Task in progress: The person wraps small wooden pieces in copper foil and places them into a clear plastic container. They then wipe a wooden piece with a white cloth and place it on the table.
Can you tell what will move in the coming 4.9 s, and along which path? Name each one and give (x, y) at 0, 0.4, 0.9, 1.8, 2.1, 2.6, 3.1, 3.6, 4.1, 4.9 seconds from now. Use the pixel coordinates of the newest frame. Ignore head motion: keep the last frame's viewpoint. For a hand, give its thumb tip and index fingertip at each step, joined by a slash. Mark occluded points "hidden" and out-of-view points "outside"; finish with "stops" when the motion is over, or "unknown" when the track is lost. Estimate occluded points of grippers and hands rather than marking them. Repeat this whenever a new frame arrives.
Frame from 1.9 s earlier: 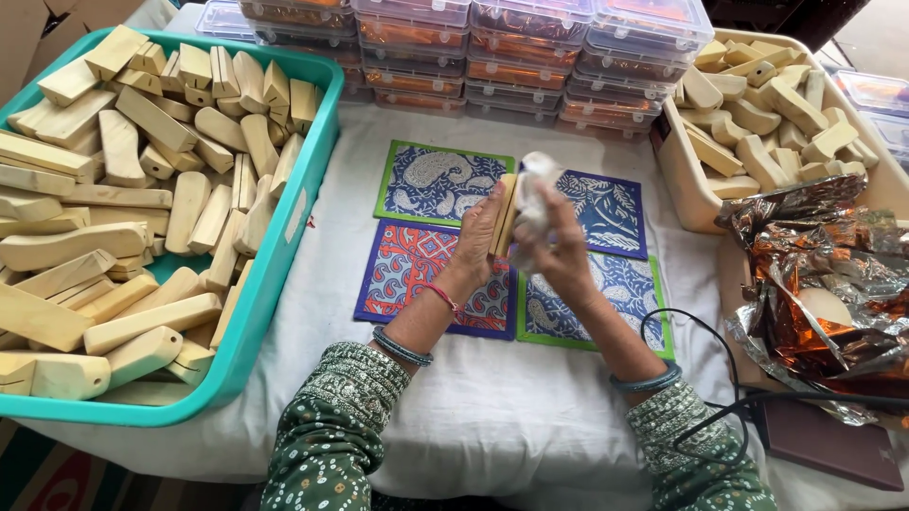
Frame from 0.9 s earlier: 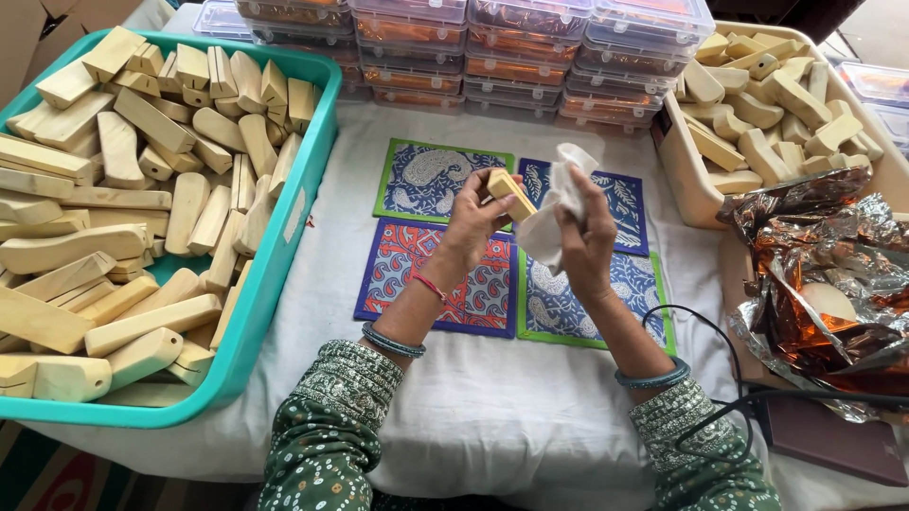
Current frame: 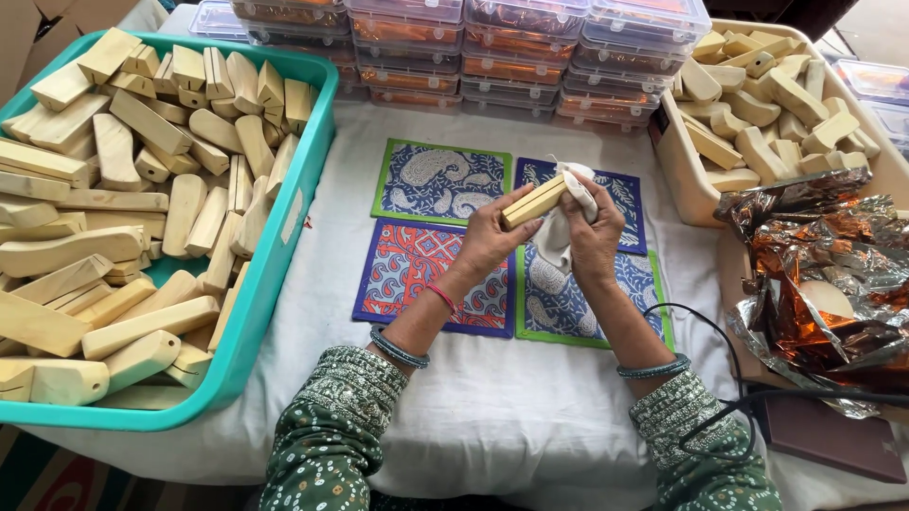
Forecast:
slotted wooden handle: (535, 202) (530, 193) (513, 177) (526, 198) (531, 194) (527, 194) (496, 190) (539, 188) (530, 189) (538, 188)
white cloth: (564, 216) (557, 203) (538, 223) (528, 248) (552, 211) (545, 223) (526, 238) (582, 192) (556, 191) (532, 206)
left hand: (541, 225)/(535, 190) (528, 213)/(522, 180) (512, 199)/(499, 170) (537, 212)/(530, 188) (533, 214)/(532, 177) (532, 210)/(523, 159) (482, 174)/(474, 159) (541, 213)/(530, 178) (531, 212)/(522, 176) (529, 209)/(521, 175)
right hand: (565, 195)/(569, 174) (546, 216)/(565, 180) (560, 228)/(545, 210) (542, 222)/(537, 215) (570, 211)/(562, 186) (559, 213)/(549, 191) (515, 229)/(531, 192) (580, 209)/(591, 170) (548, 209)/(556, 176) (525, 231)/(528, 200)

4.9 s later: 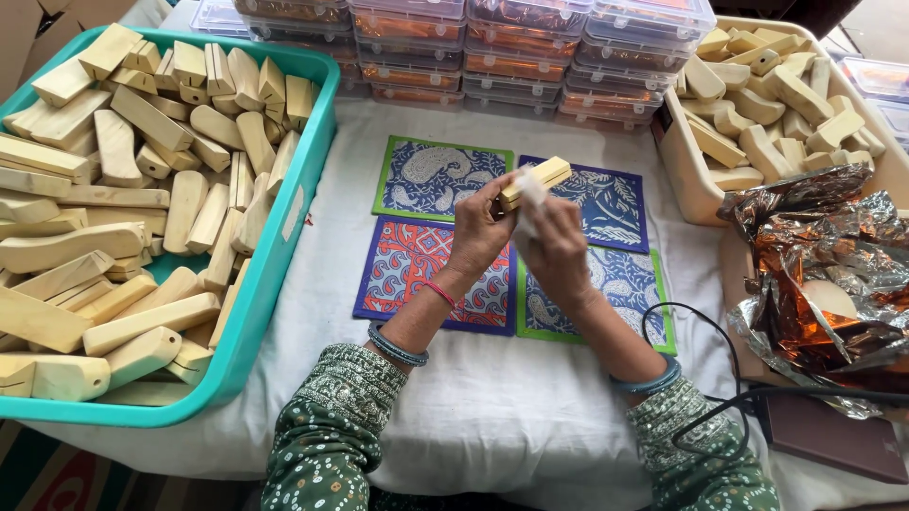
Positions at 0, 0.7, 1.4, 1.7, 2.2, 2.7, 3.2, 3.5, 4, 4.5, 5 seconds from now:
slotted wooden handle: (535, 183) (537, 181) (546, 191) (551, 189) (553, 195) (513, 203) (509, 223) (494, 206) (519, 215) (520, 279) (494, 274)
white cloth: (530, 202) (516, 204) (579, 225) (569, 222) (565, 238) (541, 218) (546, 198) (503, 239) (584, 196) (843, 189) (505, 240)
left hand: (527, 205)/(518, 171) (518, 206)/(517, 170) (537, 216)/(532, 186) (537, 212)/(533, 186) (547, 221)/(543, 183) (508, 190)/(507, 174) (496, 192)/(522, 198) (463, 178)/(501, 178) (506, 184)/(527, 192) (524, 201)/(528, 205) (469, 181)/(479, 183)
right hand: (522, 227)/(525, 195) (516, 232)/(511, 205) (575, 187)/(582, 172) (570, 192)/(589, 163) (564, 197)/(579, 180) (517, 229)/(536, 208) (540, 225)/(543, 187) (506, 261)/(496, 229) (593, 200)/(603, 162) (841, 203)/outside (481, 278)/(498, 224)

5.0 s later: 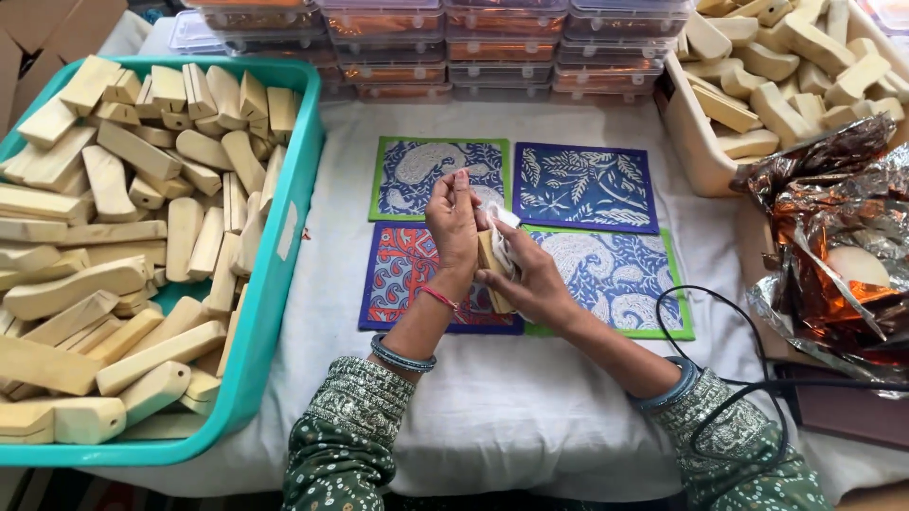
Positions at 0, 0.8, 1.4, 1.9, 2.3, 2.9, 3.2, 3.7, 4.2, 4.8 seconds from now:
slotted wooden handle: (493, 270) (544, 232) (530, 199) (566, 218) (597, 233) (557, 209) (557, 223) (531, 215) (530, 205) (525, 207)
white cloth: (501, 234) (588, 203) (510, 219) (566, 207) (591, 234) (578, 247) (624, 195) (551, 187) (565, 187) (549, 186)
left hand: (460, 174)/(472, 176) (538, 210)/(550, 215) (491, 194)/(528, 194) (560, 215)/(573, 225) (583, 241)/(578, 222) (567, 230)/(547, 206) (562, 234)/(549, 210) (537, 221)/(526, 199) (541, 218)/(524, 195) (541, 219)/(533, 191)
right hand: (479, 276)/(492, 219) (596, 187)/(589, 189) (513, 245)/(511, 225) (587, 197)/(578, 208) (647, 174)/(616, 199) (609, 186)/(586, 214) (680, 167)/(653, 182) (554, 201)/(550, 188) (567, 202)/(564, 182) (557, 206)/(549, 195)

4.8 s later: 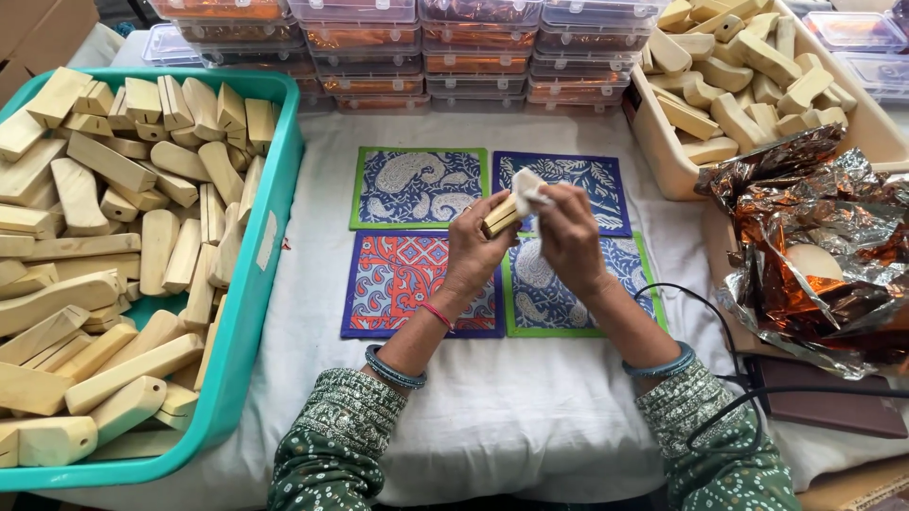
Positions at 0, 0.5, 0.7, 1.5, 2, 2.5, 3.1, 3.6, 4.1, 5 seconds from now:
slotted wooden handle: (506, 214) (504, 218) (505, 216) (518, 207) (510, 212) (500, 225) (501, 224) (503, 220) (524, 206) (508, 212)
white cloth: (528, 193) (520, 203) (525, 196) (595, 186) (544, 181) (521, 202) (530, 201) (534, 197) (577, 171) (562, 187)
left hand: (521, 226)/(513, 199) (518, 229)/(511, 199) (521, 227)/(513, 191) (523, 225)/(514, 187) (520, 228)/(512, 194) (515, 231)/(512, 196) (516, 230)/(512, 197) (522, 229)/(512, 201) (528, 231)/(523, 195) (513, 216)/(485, 155)
right hand: (537, 213)/(528, 201) (535, 216)/(529, 212) (541, 213)/(532, 204) (608, 173)/(608, 158) (545, 203)/(548, 181) (520, 223)/(529, 205) (524, 221)/(533, 206) (526, 216)/(536, 204) (567, 182)/(575, 178) (560, 191)/(566, 181)

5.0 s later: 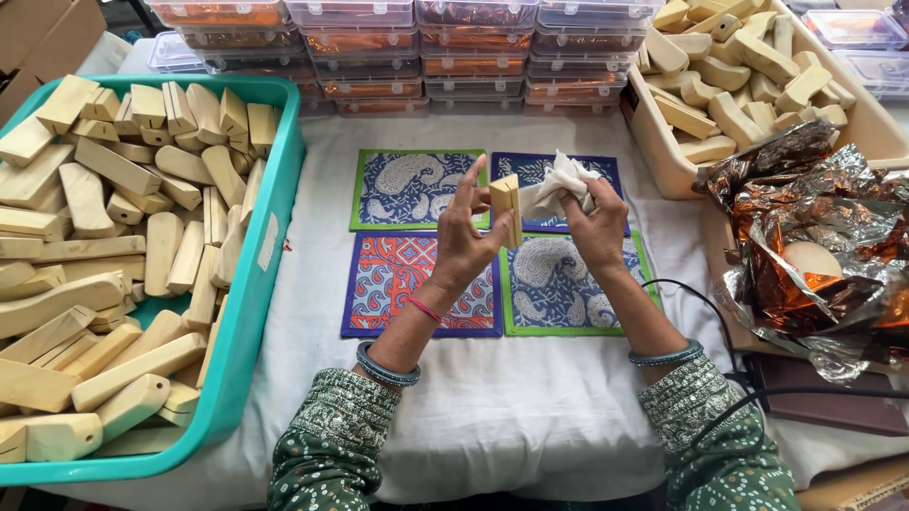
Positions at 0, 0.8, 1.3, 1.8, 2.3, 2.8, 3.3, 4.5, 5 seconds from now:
slotted wooden handle: (506, 210) (525, 220) (390, 237) (377, 247) stops
white cloth: (560, 186) (548, 201) (547, 201) (539, 205) (597, 200) (616, 200) (608, 197) (596, 205) (604, 207)
left hand: (511, 215)/(482, 155) (521, 233)/(522, 171) (394, 218)/(390, 197) (380, 202)/(369, 186) (515, 263)/(511, 231) (514, 263)/(510, 234) (516, 269)/(515, 244) (509, 264)/(512, 243) (497, 294)/(501, 265)
right hand: (558, 190)/(564, 181) (546, 202)/(542, 198) (545, 200)/(549, 198) (536, 212)/(543, 200) (602, 196)/(601, 189) (625, 197)/(629, 189) (604, 201)/(610, 184) (593, 207)/(599, 201) (601, 207)/(599, 199)

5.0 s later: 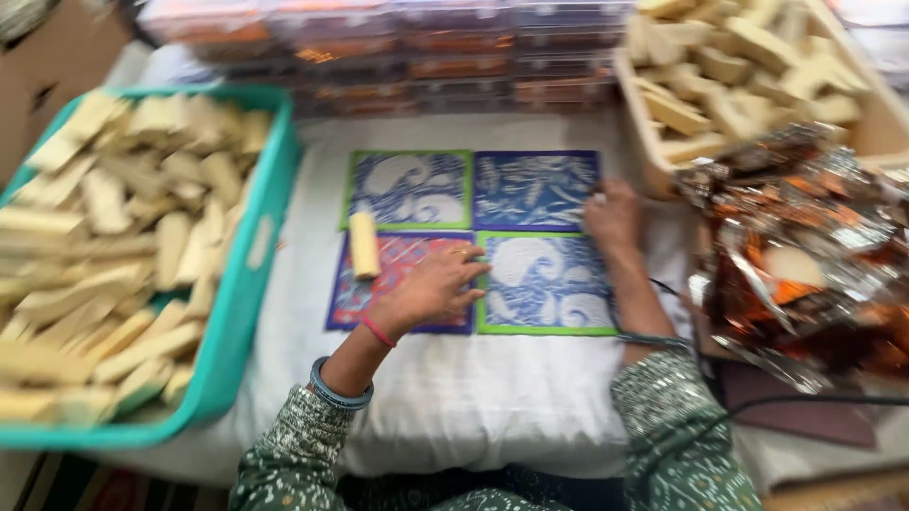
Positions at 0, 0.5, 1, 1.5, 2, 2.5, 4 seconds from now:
white cloth: (596, 200) (600, 206) (600, 207) (598, 210) (594, 202) (549, 181) (550, 181)
curved wooden handle: (82, 291) hidden hidden hidden (267, 157) (497, 197) (514, 203)
left hand: (476, 292)/(481, 264) (151, 209)/(134, 189) (123, 256)/(94, 243) (117, 284)/(127, 268) (255, 151)/(235, 150) (476, 203)/(477, 189) (522, 231)/(504, 187)
right hand: (593, 200)/(591, 192) (595, 204)/(591, 197) (597, 202)/(592, 196) (594, 203)/(593, 194) (588, 210)/(589, 186) (540, 171)/(548, 165) (546, 176)/(545, 166)

